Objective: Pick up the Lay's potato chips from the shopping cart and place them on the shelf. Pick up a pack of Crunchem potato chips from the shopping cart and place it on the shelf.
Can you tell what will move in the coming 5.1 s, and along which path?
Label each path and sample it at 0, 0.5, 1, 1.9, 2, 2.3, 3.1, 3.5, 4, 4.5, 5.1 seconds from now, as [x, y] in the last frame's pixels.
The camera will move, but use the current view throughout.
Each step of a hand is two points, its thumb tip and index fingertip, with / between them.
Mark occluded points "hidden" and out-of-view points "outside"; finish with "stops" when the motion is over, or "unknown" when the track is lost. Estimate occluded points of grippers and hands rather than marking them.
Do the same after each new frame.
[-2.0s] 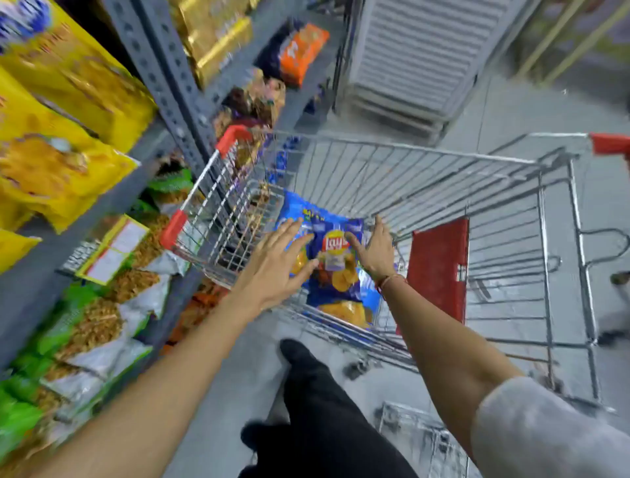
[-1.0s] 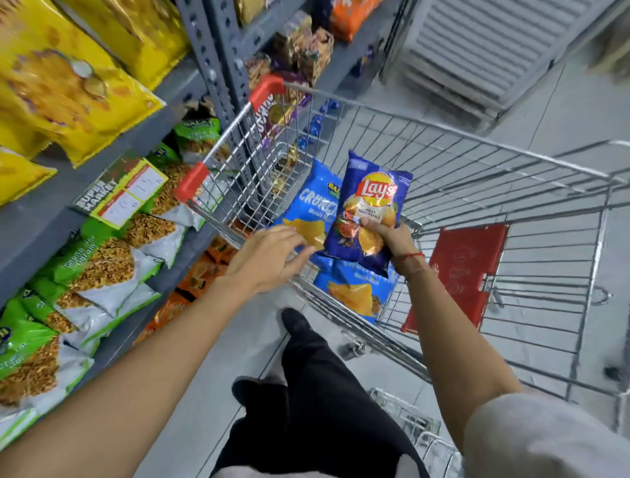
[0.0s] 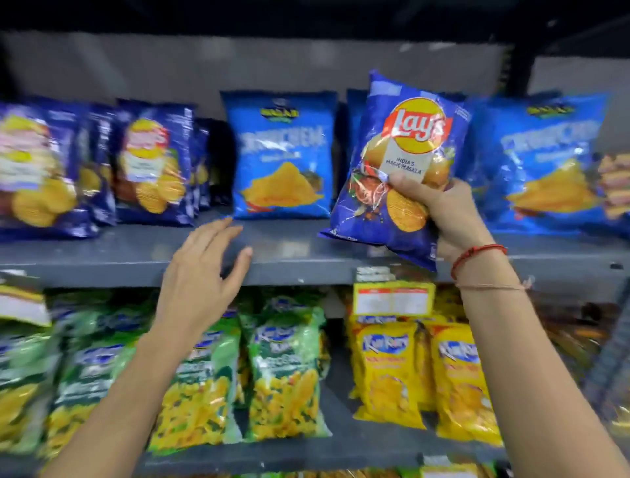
dark blue Lay's chips bag: [402, 169] [214, 146] [160, 177] hidden hidden hidden hidden hidden hidden hidden [155, 177]
blue Balaji Crunchem chips bag: outside outside outside outside outside outside outside outside outside [583, 142] [411, 170]
left hand: [249, 250]/[239, 233] [182, 262]/[170, 256] [160, 270]/[152, 255] [510, 365]/[500, 343] [582, 438]/[574, 413] outside outside outside outside [549, 180]/[515, 172] [408, 180]/[375, 186]
right hand: [387, 182]/[392, 171] [194, 159]/[212, 149] [134, 183]/[166, 179] [579, 366]/[612, 370] outside outside outside outside outside [611, 149]/[620, 142] [435, 153]/[443, 165]

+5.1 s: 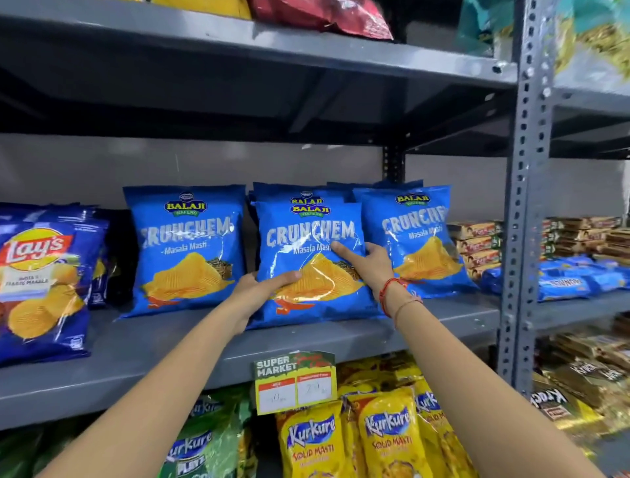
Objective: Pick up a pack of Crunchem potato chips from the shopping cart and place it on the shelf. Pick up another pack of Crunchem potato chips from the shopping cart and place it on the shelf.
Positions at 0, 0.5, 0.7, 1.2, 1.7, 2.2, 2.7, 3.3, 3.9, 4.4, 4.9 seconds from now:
blue Balaji Crunchem chips bag: outside outside outside outside outside outside outside [580, 385] [209, 236] [177, 270] [178, 274]
left hand: [305, 271]/[285, 273] [416, 349]/[400, 316] outside/[520, 466] outside outside outside outside [571, 420]/[537, 369] [191, 245]/[196, 228] [164, 269]/[158, 266] [160, 268]/[119, 252]
right hand: [332, 241]/[345, 248] [472, 344]/[487, 335] outside outside outside outside outside [621, 364]/[623, 375] [219, 176]/[258, 198] [188, 218]/[240, 232] [206, 231]/[249, 215]

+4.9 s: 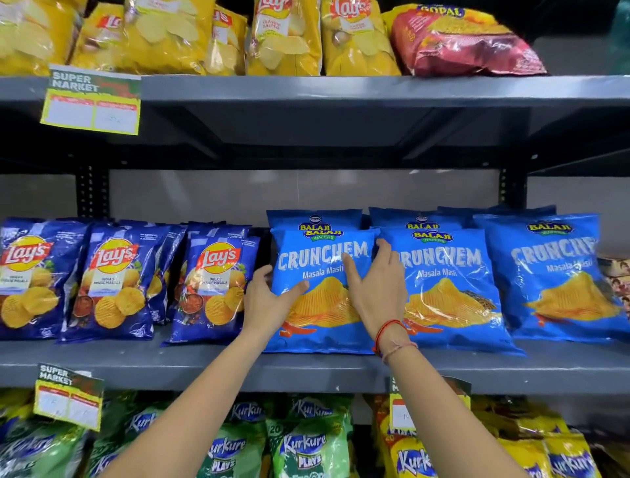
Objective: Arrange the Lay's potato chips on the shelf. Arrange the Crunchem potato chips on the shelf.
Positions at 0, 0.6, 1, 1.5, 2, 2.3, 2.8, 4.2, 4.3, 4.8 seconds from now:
dark blue Lay's chips bag: [217, 284] [214, 284] [208, 278] [200, 277] [194, 280] [187, 281] stops
blue Balaji Crunchem chips bag: [441, 288] [441, 288] [441, 288] [441, 288] [441, 288] [441, 288] [435, 286] [439, 275] [444, 278] [444, 278]
left hand: [307, 280]/[273, 264] [191, 324]/[174, 287] [180, 336]/[168, 290] [171, 332]/[152, 295] [173, 322]/[154, 277] [270, 278]/[256, 241] [436, 265]/[391, 249] [435, 268]/[379, 240] [427, 259]/[374, 222] [280, 270]/[246, 271]
right hand: [348, 252]/[380, 239] [208, 303]/[256, 271] [208, 306]/[246, 275] [195, 308]/[229, 278] [212, 288]/[244, 250] [300, 261]/[315, 235] [453, 281]/[490, 287] [472, 274]/[513, 258] [470, 265]/[506, 251] [321, 291]/[348, 285]

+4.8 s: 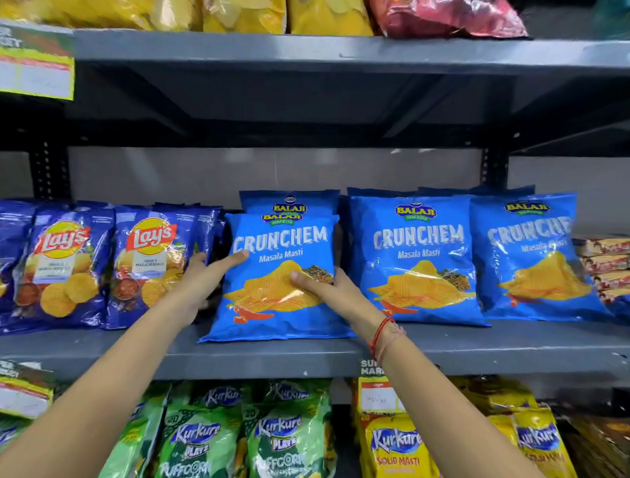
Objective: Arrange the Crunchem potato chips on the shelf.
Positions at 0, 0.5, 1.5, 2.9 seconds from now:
blue Balaji Crunchem chips bag: [281, 275] [277, 254] [286, 257] [283, 260]
left hand: [247, 253]/[214, 254] [265, 272]/[261, 255] [271, 276]/[249, 244] [397, 315]/[370, 284]
right hand: [290, 274]/[322, 267] [292, 276]/[311, 246] [294, 278]/[341, 241] [428, 291]/[442, 263]

